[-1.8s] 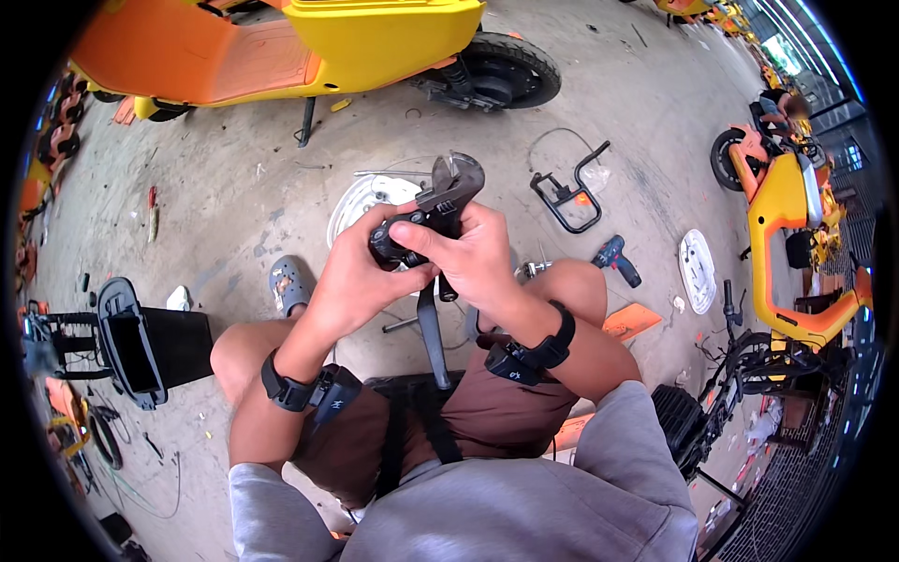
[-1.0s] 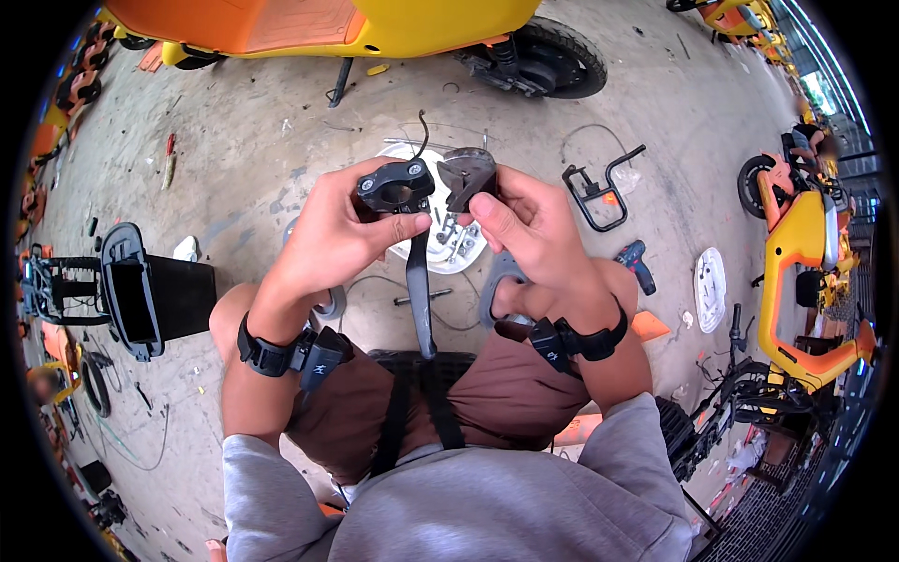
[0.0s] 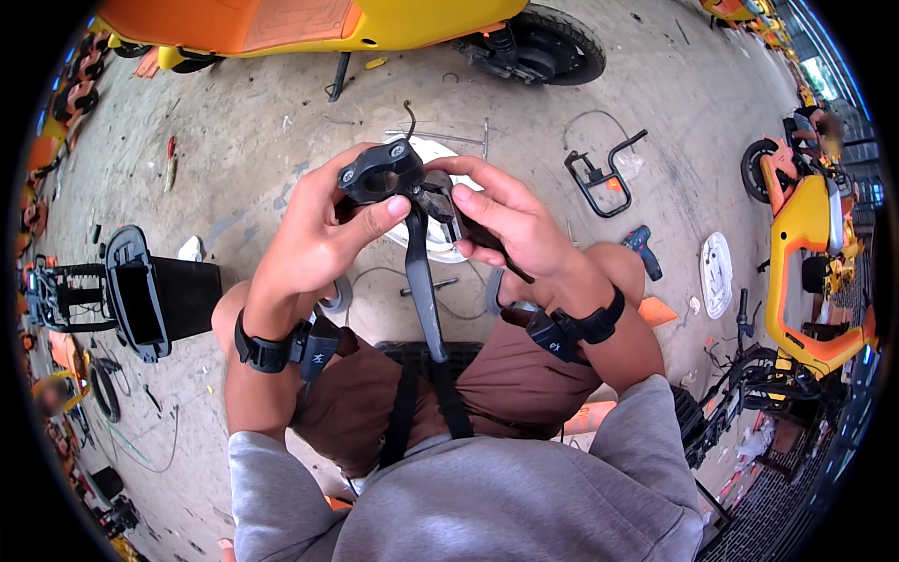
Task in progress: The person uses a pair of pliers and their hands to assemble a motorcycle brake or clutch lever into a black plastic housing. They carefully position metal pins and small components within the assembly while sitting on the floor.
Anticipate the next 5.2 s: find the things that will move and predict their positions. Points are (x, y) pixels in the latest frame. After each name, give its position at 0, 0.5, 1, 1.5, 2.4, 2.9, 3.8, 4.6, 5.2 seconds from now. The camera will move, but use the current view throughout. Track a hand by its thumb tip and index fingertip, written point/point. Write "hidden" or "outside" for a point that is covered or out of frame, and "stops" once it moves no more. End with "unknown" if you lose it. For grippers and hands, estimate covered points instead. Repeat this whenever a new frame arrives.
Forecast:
black brake lever assembly: (407, 200) (408, 199) (406, 209) (402, 214) (402, 211) (395, 208) (392, 215) (385, 196) (413, 194)
adjustable wrench: (464, 225) (447, 217) (440, 203) (433, 197) (430, 194) (430, 189) (433, 204) (464, 193) (489, 199)
left hand: (405, 205)/(404, 167) (403, 203)/(402, 164) (393, 184)/(400, 174) (398, 174)/(397, 163) (398, 172)/(389, 173) (384, 166)/(378, 174) (389, 165)/(389, 174) (371, 154)/(368, 163) (414, 175)/(402, 166)
right hand: (459, 185)/(425, 170) (446, 202)/(427, 172) (434, 236)/(426, 164) (431, 230)/(429, 159) (435, 222)/(434, 160) (433, 220)/(437, 158) (430, 228)/(427, 165) (474, 180)/(457, 144) (507, 135)/(456, 144)

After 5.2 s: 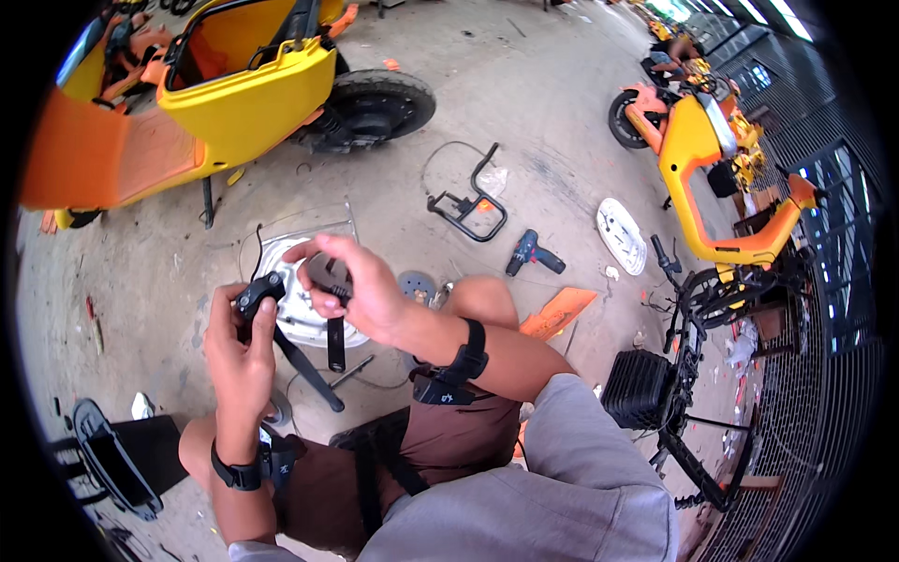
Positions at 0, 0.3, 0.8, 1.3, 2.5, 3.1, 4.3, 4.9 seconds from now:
black brake lever assembly: (274, 318) (272, 320) (284, 311) (296, 295) (320, 302) (312, 298) (293, 305) (295, 309)
adjustable wrench: (334, 298) (333, 296) (326, 283) (334, 259) (357, 259) (354, 266) (334, 275) (333, 278)
small hex key: hidden hidden hidden (242, 321) hidden (297, 298) hidden hidden
left hand: (268, 301)/(257, 296) (269, 296)/(253, 289) (279, 293)/(267, 293) (249, 323)/(244, 306) (296, 299)/(285, 295) (298, 309)/(291, 313) (297, 308)/(268, 264) (285, 293)/(273, 281)
right hand: (328, 236)/(291, 261) (345, 220)/(297, 251) (292, 291)/(279, 264) (302, 260)/(296, 244) (333, 240)/(323, 229) (319, 260)/(314, 246) (297, 279)/(292, 267) (295, 281)/(290, 268)

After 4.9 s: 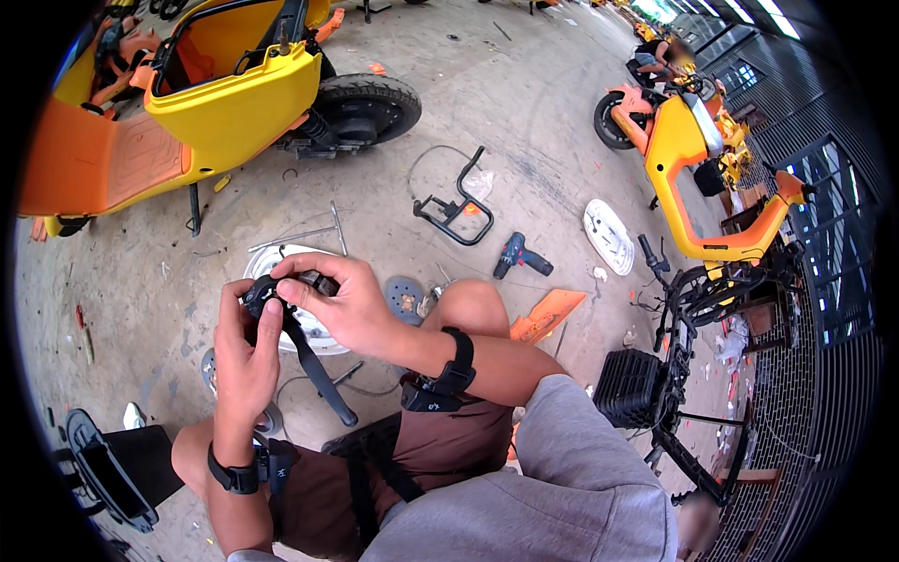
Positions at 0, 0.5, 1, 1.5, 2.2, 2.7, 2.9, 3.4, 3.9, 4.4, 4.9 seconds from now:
black brake lever assembly: (284, 318) (282, 323) (277, 324) (246, 321) (208, 329) (213, 323) (216, 316) (217, 330) (226, 335) (230, 343) (229, 346)
adjustable wrench: (320, 285) (316, 292) (313, 293) (324, 291) (310, 287) (308, 253) (291, 291) (290, 312) (291, 321) (291, 322) (282, 321)
left hand: (273, 301)/(261, 290) (265, 302)/(257, 299) (262, 298)/(255, 301) (218, 299)/(214, 297) (164, 303)/(165, 306) (173, 298)/(173, 297) (184, 297)/(179, 286) (203, 312)/(203, 298) (210, 315)/(209, 301) (217, 324)/(215, 305) (214, 322)/(212, 305)
right hand: (283, 289)/(278, 276) (279, 297)/(273, 283) (278, 293)/(271, 276) (337, 209)/(320, 226) (318, 257)/(315, 260) (299, 276)/(288, 255) (290, 316)/(281, 272) (289, 345)/(280, 292) (288, 352)/(281, 301) (286, 349)/(283, 304) (287, 328)/(275, 308)

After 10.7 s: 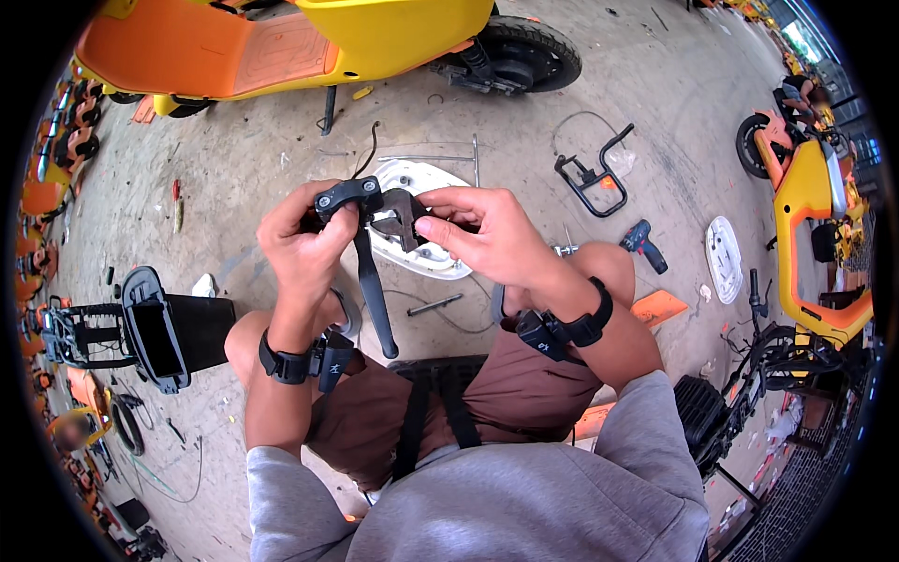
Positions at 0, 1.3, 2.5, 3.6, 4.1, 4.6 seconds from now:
adjustable wrench: (417, 219) (415, 221) (399, 227) (411, 225) (403, 225) (403, 226)
left hand: (342, 205)/(344, 191) (347, 206)/(348, 192) (332, 209)/(329, 199) (348, 212)/(342, 197) (329, 210)/(327, 199) (332, 212)/(327, 201)

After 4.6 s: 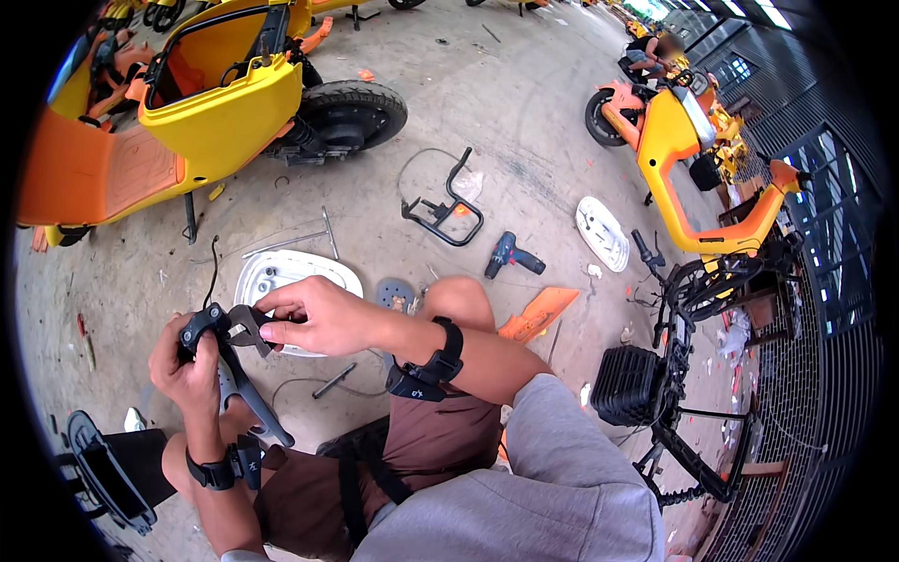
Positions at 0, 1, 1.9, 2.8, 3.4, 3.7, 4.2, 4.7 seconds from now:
black brake lever assembly: (222, 351) (231, 348) (230, 347) (221, 341) (254, 333) (282, 323) (289, 306) (290, 308)
adjustable wrench: (260, 326) (269, 325) (265, 326) (272, 311) (282, 286) (303, 255) (308, 280) (311, 272)
small hex key: hidden hidden hidden hidden hidden (238, 319) (242, 302) (251, 310)
left hand: (201, 330)/(194, 321) (213, 325)/(207, 314) (213, 323)/(209, 316) (204, 311)/(207, 310) (247, 316)/(246, 306) (235, 327)/(238, 296) (242, 317)/(240, 306) (251, 322)/(249, 318)
right hand: (270, 334)/(257, 320) (273, 333)/(264, 317) (268, 340)/(280, 332) (267, 341)/(271, 311) (260, 319)/(264, 303) (281, 274)/(286, 283) (293, 248)/(282, 274) (284, 253)/(286, 273)

